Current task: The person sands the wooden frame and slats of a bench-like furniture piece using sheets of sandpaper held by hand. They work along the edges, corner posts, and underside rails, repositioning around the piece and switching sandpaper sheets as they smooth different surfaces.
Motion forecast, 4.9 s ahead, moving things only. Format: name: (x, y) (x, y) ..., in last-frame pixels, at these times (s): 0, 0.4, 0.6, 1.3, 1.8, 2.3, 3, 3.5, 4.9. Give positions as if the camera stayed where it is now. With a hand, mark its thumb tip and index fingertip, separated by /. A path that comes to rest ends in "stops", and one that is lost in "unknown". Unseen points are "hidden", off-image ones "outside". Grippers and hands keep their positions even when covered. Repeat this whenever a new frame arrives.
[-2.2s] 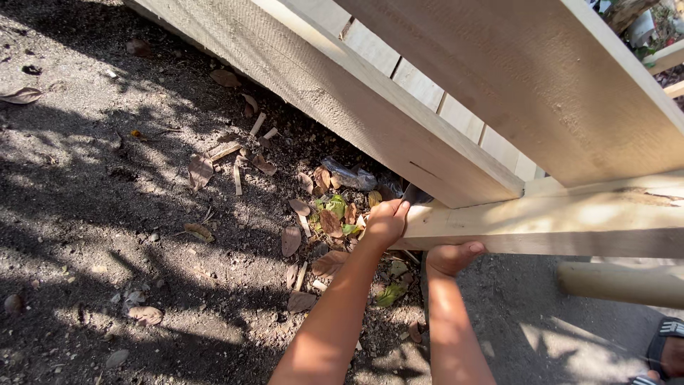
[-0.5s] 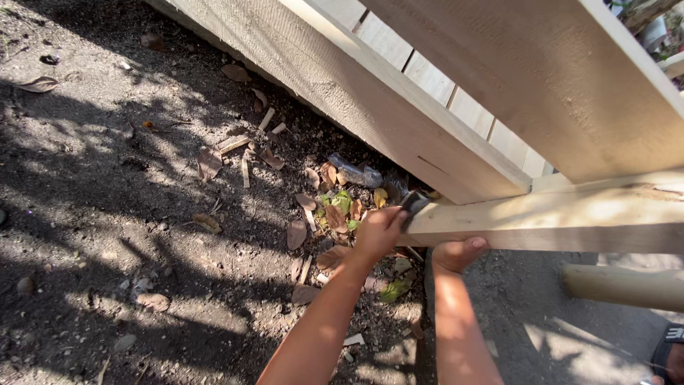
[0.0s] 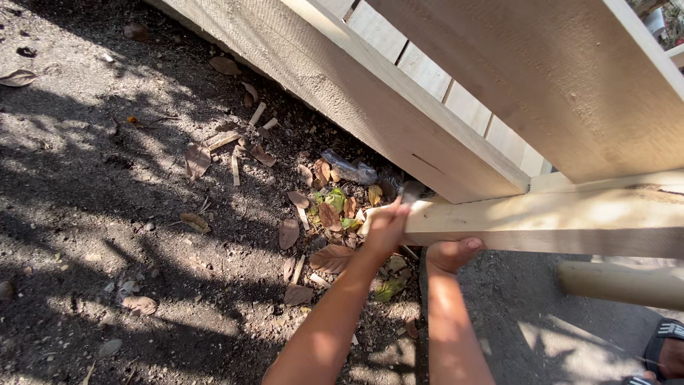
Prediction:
black sandpaper sheet with tan backing: (409, 195) (426, 201) (374, 208) (395, 203) (422, 215) (430, 216) (377, 222) (417, 221) (407, 212)
left hand: (407, 206)/(410, 200) (421, 216)/(422, 224) (374, 210)/(372, 220) (394, 212)/(396, 220) (406, 229)/(411, 234) (414, 238)/(418, 232) (378, 235)/(379, 240) (410, 235)/(411, 228) (404, 226)/(403, 238)
right hand: (476, 243)/(482, 208) (479, 244)/(481, 209) (476, 243)/(486, 209) (476, 246)/(482, 208) (476, 253)/(478, 211) (475, 246)/(480, 212) (473, 246)/(482, 211) (473, 256)/(479, 218) (473, 259)/(478, 225)

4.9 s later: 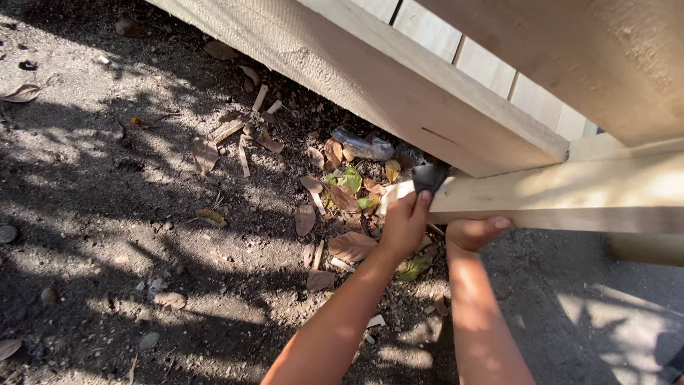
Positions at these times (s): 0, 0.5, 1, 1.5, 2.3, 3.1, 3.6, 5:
black sandpaper sheet with tan backing: (429, 179) (431, 176) (432, 187) (408, 177) (441, 234) (423, 184) (499, 140) (402, 202)
left hand: (426, 195)/(426, 207) (428, 193)/(429, 204) (420, 203)/(417, 221) (411, 189)/(402, 208) (378, 208)/(372, 200) (376, 189)/(370, 197) (390, 192)/(390, 194) (390, 187)/(377, 197)
right hand: (506, 225)/(511, 186) (507, 222)/(513, 184) (498, 222)/(510, 185) (466, 180)/(481, 161) (452, 231)/(440, 227) (415, 207)/(390, 201) (472, 195)/(442, 186) (394, 214)/(375, 212)

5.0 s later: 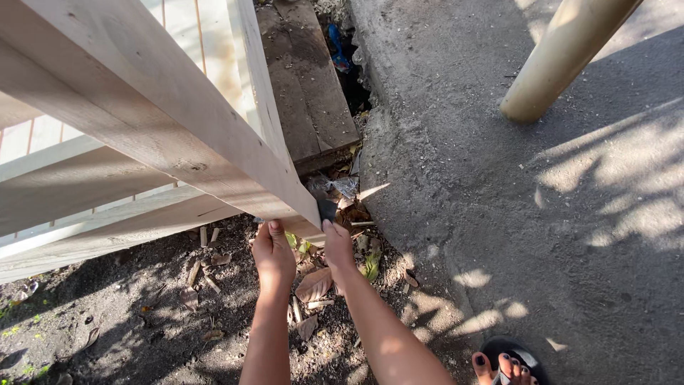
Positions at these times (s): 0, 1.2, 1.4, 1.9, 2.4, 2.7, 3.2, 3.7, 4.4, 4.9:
black sandpaper sheet with tan backing: (326, 211) (309, 183) (302, 170) (289, 148) (303, 173) (315, 192) (318, 198) (326, 218) (330, 212) (343, 174)
left hand: (276, 217)/(285, 227) (276, 221)/(283, 227) (276, 220)/(284, 226) (277, 216)/(285, 220) (276, 220)/(282, 233) (275, 223)/(287, 229) (281, 234)/(286, 232) (299, 244)/(297, 244) (303, 234)/(302, 231) (302, 203)/(312, 194)
right hand: (326, 224)/(314, 233) (312, 186)/(296, 189) (308, 183)/(293, 191) (299, 169)/(281, 178) (313, 195)/(298, 201) (321, 201)/(309, 207) (327, 204)/(317, 210) (327, 213)/(328, 217) (328, 201)/(322, 209) (343, 188)/(332, 189)

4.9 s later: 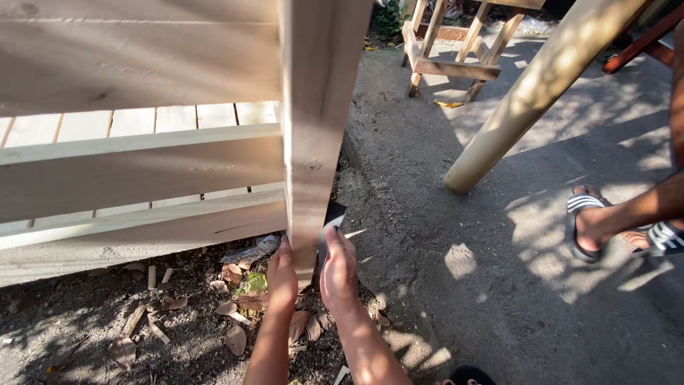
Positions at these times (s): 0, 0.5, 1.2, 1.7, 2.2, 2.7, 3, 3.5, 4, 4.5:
black sandpaper sheet with tan backing: (332, 219) (340, 228) (394, 8) (352, 137) (356, 137) (355, 120) (339, 212) (323, 261) (271, 237) (296, 181)
left hand: (283, 245)/(288, 239) (298, 242)/(301, 239) (282, 205)/(286, 216) (280, 200)/(287, 203) (310, 185)/(312, 171) (255, 191)/(260, 176) (281, 221)/(280, 205) (286, 250)/(311, 247) (270, 214)/(280, 215) (314, 191)/(282, 172)
right hand: (332, 231)/(320, 232) (339, 233)/(327, 230) (352, 89)/(382, 33) (331, 163)/(350, 127) (330, 171)/(348, 141) (321, 156)/(336, 121) (322, 239)/(328, 210) (345, 254)/(334, 257) (376, 208)/(364, 215) (370, 140)/(349, 130)

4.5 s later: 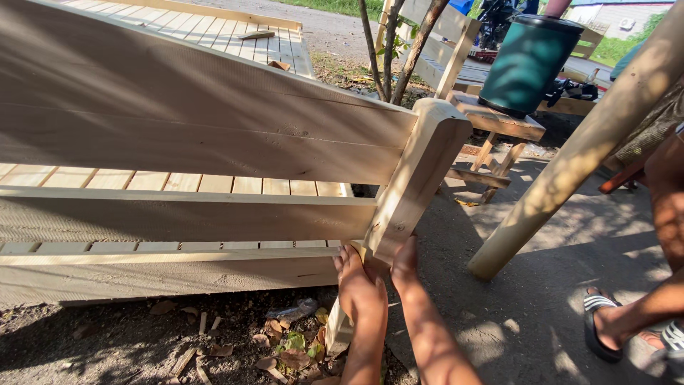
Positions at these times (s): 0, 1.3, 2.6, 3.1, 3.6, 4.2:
black sandpaper sheet with tan backing: (357, 252) (373, 289) (350, 302) (354, 291) (360, 341) (338, 318)
left hand: (371, 262)/(347, 244) (373, 302)/(365, 274) (355, 301)/(360, 305) (366, 301)/(347, 282) (344, 334)/(343, 330) (299, 317)/(301, 313)
right hand: (413, 228)/(395, 218) (420, 229)/(404, 219) (449, 241)/(435, 235) (424, 251)/(416, 253) (363, 336)/(351, 325) (353, 327)/(332, 321)

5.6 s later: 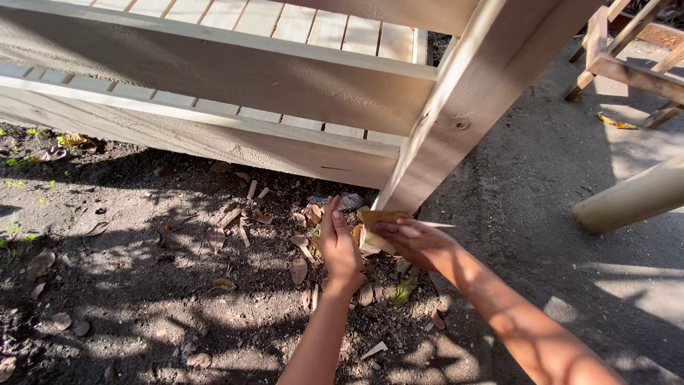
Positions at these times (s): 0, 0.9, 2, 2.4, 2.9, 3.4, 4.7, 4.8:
black sandpaper sheet with tan backing: (383, 228) (404, 169) (397, 214) (410, 205) (404, 200) (398, 207) (458, 229) (457, 260)
left hand: (334, 212)/(336, 197) (318, 213)/(322, 199) (345, 221)/(354, 207) (349, 220)/(366, 212) (350, 220)/(358, 216) (339, 216)/(351, 212) (350, 251)/(351, 251) (356, 244)/(355, 242)
right hand: (400, 245)/(375, 230) (401, 208)/(389, 195) (400, 232)/(381, 220) (422, 225)/(404, 217) (404, 233)/(407, 210) (391, 240)/(393, 214) (476, 243)/(473, 234) (464, 253)/(474, 260)

